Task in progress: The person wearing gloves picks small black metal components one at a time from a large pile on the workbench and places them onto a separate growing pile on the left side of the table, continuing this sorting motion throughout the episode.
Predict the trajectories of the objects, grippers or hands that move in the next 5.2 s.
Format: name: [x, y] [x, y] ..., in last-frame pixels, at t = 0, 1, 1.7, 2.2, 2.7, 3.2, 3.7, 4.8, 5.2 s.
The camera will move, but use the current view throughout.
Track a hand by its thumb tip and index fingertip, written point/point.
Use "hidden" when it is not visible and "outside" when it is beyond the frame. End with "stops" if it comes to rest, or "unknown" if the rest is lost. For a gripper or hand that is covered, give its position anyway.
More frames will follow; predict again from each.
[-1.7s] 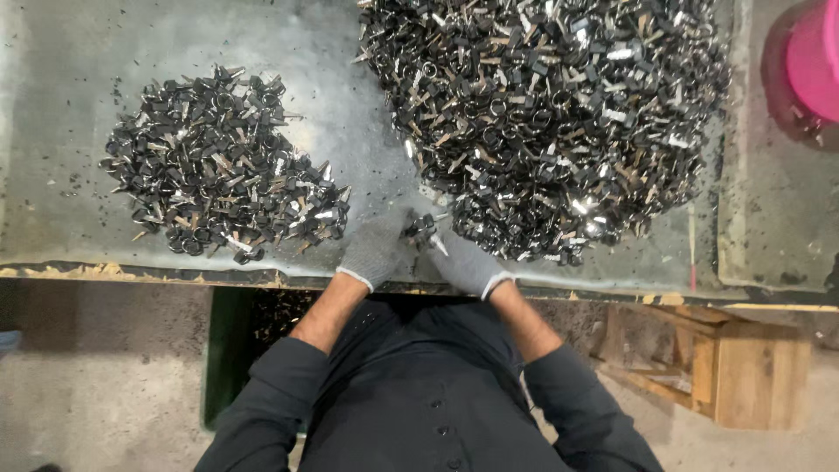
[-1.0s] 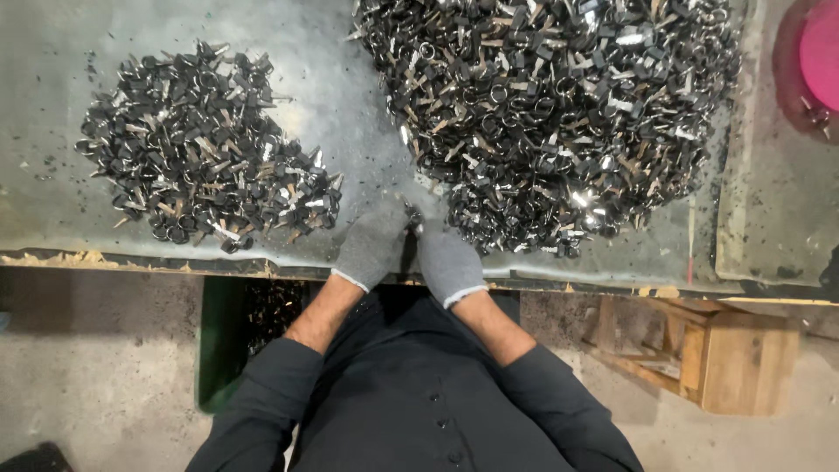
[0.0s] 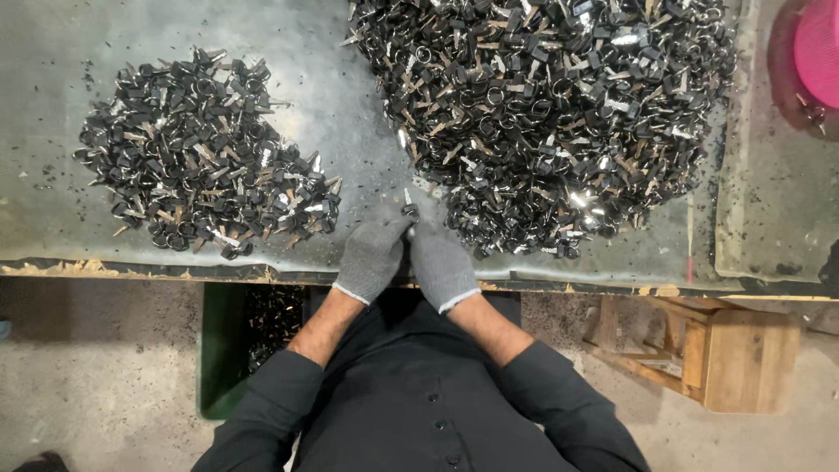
small metal trimming blade: [412, 231] [436, 223] [438, 232] [440, 227] [430, 224] [413, 245] [429, 245] [410, 239] [407, 239]
black-headed keys on a ring: [409, 212] [405, 215] [407, 231] [409, 230] [406, 230] [401, 224] [409, 221] [404, 229] [402, 225]
left hand: [398, 234]/[413, 214] [398, 232]/[399, 218] [398, 240]/[402, 226] [402, 242]/[399, 233] [401, 241]/[401, 224] [396, 239]/[394, 223] stops
right hand: [416, 245]/[424, 232] [416, 225]/[439, 204] [415, 234]/[435, 213] [410, 231]/[435, 208] [410, 226]/[432, 202] [408, 243]/[425, 228] [423, 251]/[424, 227] [408, 249]/[423, 245] [402, 253]/[410, 247]

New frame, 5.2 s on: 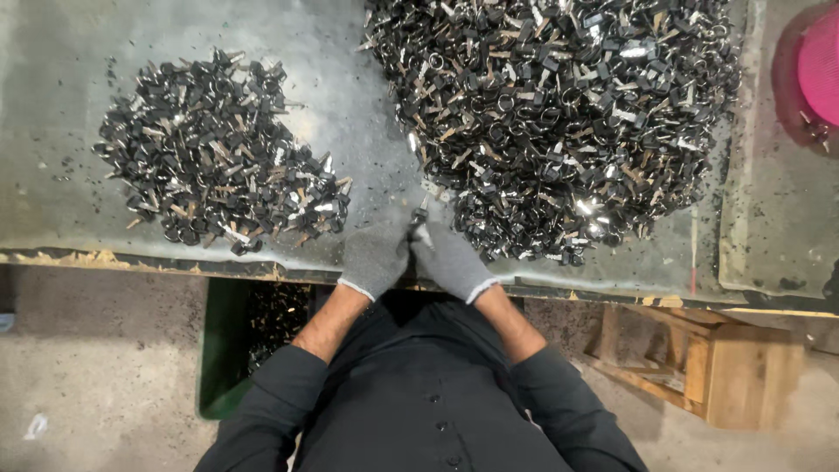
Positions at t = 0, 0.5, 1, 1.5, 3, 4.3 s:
small metal trimming blade: [422, 233] [421, 237] [429, 231] [439, 253] [444, 230] [425, 238]
left hand: [403, 237]/[409, 219] [408, 237]/[405, 237] [412, 238]/[412, 229] [386, 233]/[379, 239] [425, 228]/[430, 211] [409, 240]/[406, 240]
right hand: [417, 246]/[424, 241] [425, 247]/[430, 216] [426, 238]/[441, 232] [433, 263]/[442, 244] [442, 240]/[453, 232] [433, 248]/[437, 214]

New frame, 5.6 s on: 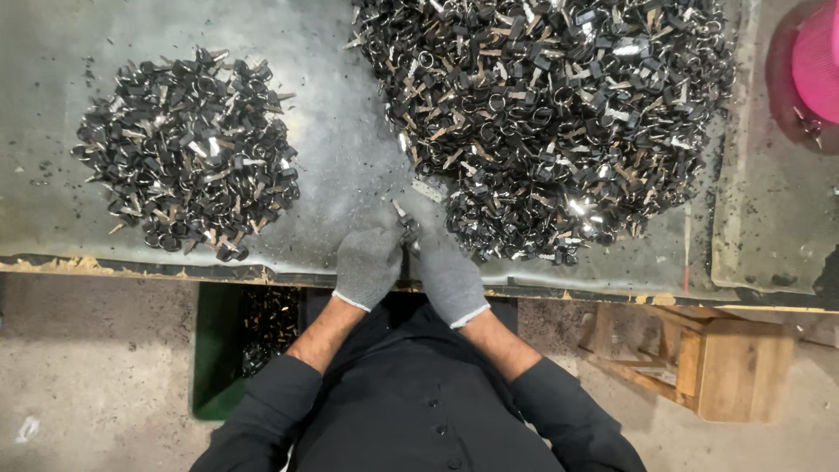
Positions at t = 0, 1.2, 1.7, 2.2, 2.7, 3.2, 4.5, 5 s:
small metal trimming blade: [416, 246] [429, 253] [420, 230] [433, 237] [423, 234] [420, 232] [426, 253] [432, 250]
black-headed keys on a ring: [408, 227] [402, 229] [414, 214] [421, 232] [414, 220] [413, 224] [429, 241] [384, 226]
left hand: [399, 241]/[398, 237] [403, 245]/[396, 230] [407, 231]/[414, 219] [410, 239]/[415, 224] [406, 234]/[410, 219] [402, 241]/[409, 221] [414, 260]/[412, 247] [386, 239]/[375, 241]
right hand: [417, 258]/[425, 237] [421, 261]/[425, 241] [429, 251]/[432, 233] [431, 250]/[440, 243] [430, 245]/[438, 231] [422, 249]/[430, 242] [423, 262]/[432, 247] [430, 266]/[439, 260]

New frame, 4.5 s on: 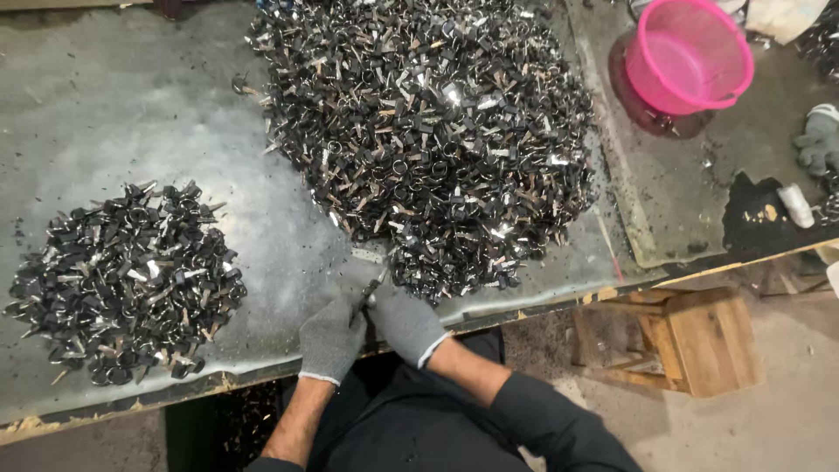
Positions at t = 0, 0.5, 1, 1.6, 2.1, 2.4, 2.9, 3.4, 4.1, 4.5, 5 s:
small metal trimming blade: [371, 300] [380, 298] [385, 294] [379, 288] [375, 284] [359, 284] [350, 274] [350, 277] [349, 280] [357, 280] [350, 294]
black-headed keys on a ring: [371, 288] [327, 287] hidden hidden hidden hidden hidden hidden hidden hidden hidden
black-headed keys on a ring: hidden hidden hidden [356, 255] [349, 268] [350, 273] [345, 262] [348, 265] [348, 271] stops
left hand: [363, 310]/[357, 298] [331, 298]/[322, 302] [377, 227]/[359, 221] [360, 262]/[355, 245] [362, 282]/[360, 266] [342, 287]/[335, 277] [336, 278]/[331, 269] [340, 277]/[336, 274] [337, 283]/[338, 272] [343, 283]/[340, 267] [334, 287]/[339, 264]
right hand: [370, 309]/[376, 293] [381, 313]/[389, 306] [385, 307]/[384, 273] [374, 297]/[376, 260] [382, 304]/[384, 294] [355, 294]/[364, 288] [351, 282]/[359, 279] [364, 284]/[363, 269] [360, 286]/[365, 277] stops

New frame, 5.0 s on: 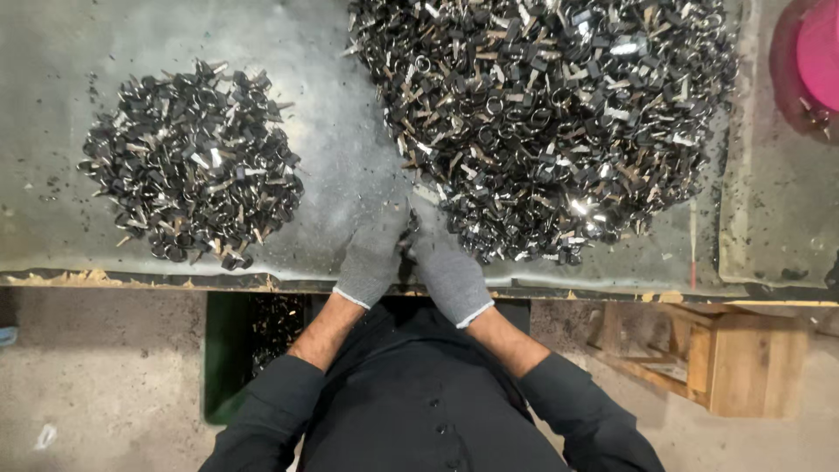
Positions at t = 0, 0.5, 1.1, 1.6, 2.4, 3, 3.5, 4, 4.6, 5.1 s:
small metal trimming blade: [412, 252] [421, 248] [418, 240] [422, 250] [429, 267] [426, 240] [430, 237] [417, 245] [414, 251] [419, 240]
black-headed keys on a ring: hidden hidden hidden hidden [426, 239] [423, 224] [416, 229] [412, 222] [413, 236] [411, 234]
left hand: [398, 242]/[409, 220] [403, 250]/[395, 242] [407, 244]/[400, 242] [423, 253]/[438, 249] [429, 248]/[428, 235] [407, 240]/[406, 232] [406, 238]/[412, 225] [404, 250]/[410, 226] [402, 250]/[399, 249] [401, 249]/[394, 247]
right hand: [424, 251]/[428, 236] [422, 260]/[434, 246] [417, 246]/[432, 240] [404, 295]/[411, 280] [433, 283]/[438, 268] [429, 249]/[442, 247] [430, 246]/[441, 240] [422, 255]/[430, 240] [416, 258]/[427, 242] [420, 251]/[433, 244]

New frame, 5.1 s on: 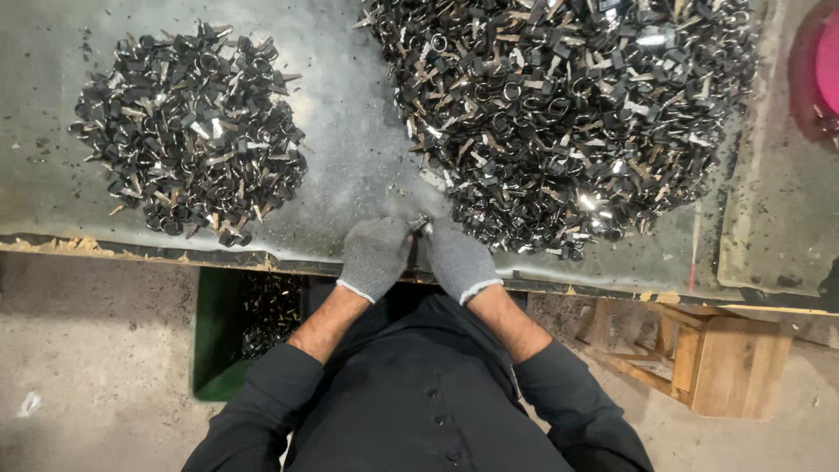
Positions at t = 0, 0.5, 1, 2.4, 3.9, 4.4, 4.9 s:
small metal trimming blade: [427, 229] [437, 232] [428, 229] [420, 213] [437, 236] [459, 258] [470, 254]
black-headed keys on a ring: [419, 223] [422, 221] [421, 220] [418, 198] [357, 177] hidden hidden
left hand: [409, 238]/[403, 235] [410, 232]/[410, 222] [413, 236]/[415, 219] [404, 212]/[410, 194] [404, 203]/[401, 195] [482, 197]/[490, 176] [451, 255]/[459, 243]
right hand: [428, 241]/[441, 234] [433, 242]/[440, 228] [433, 245]/[442, 236] [425, 223]/[434, 210] [434, 249]/[444, 221] [456, 275]/[474, 217] [457, 268]/[468, 230]

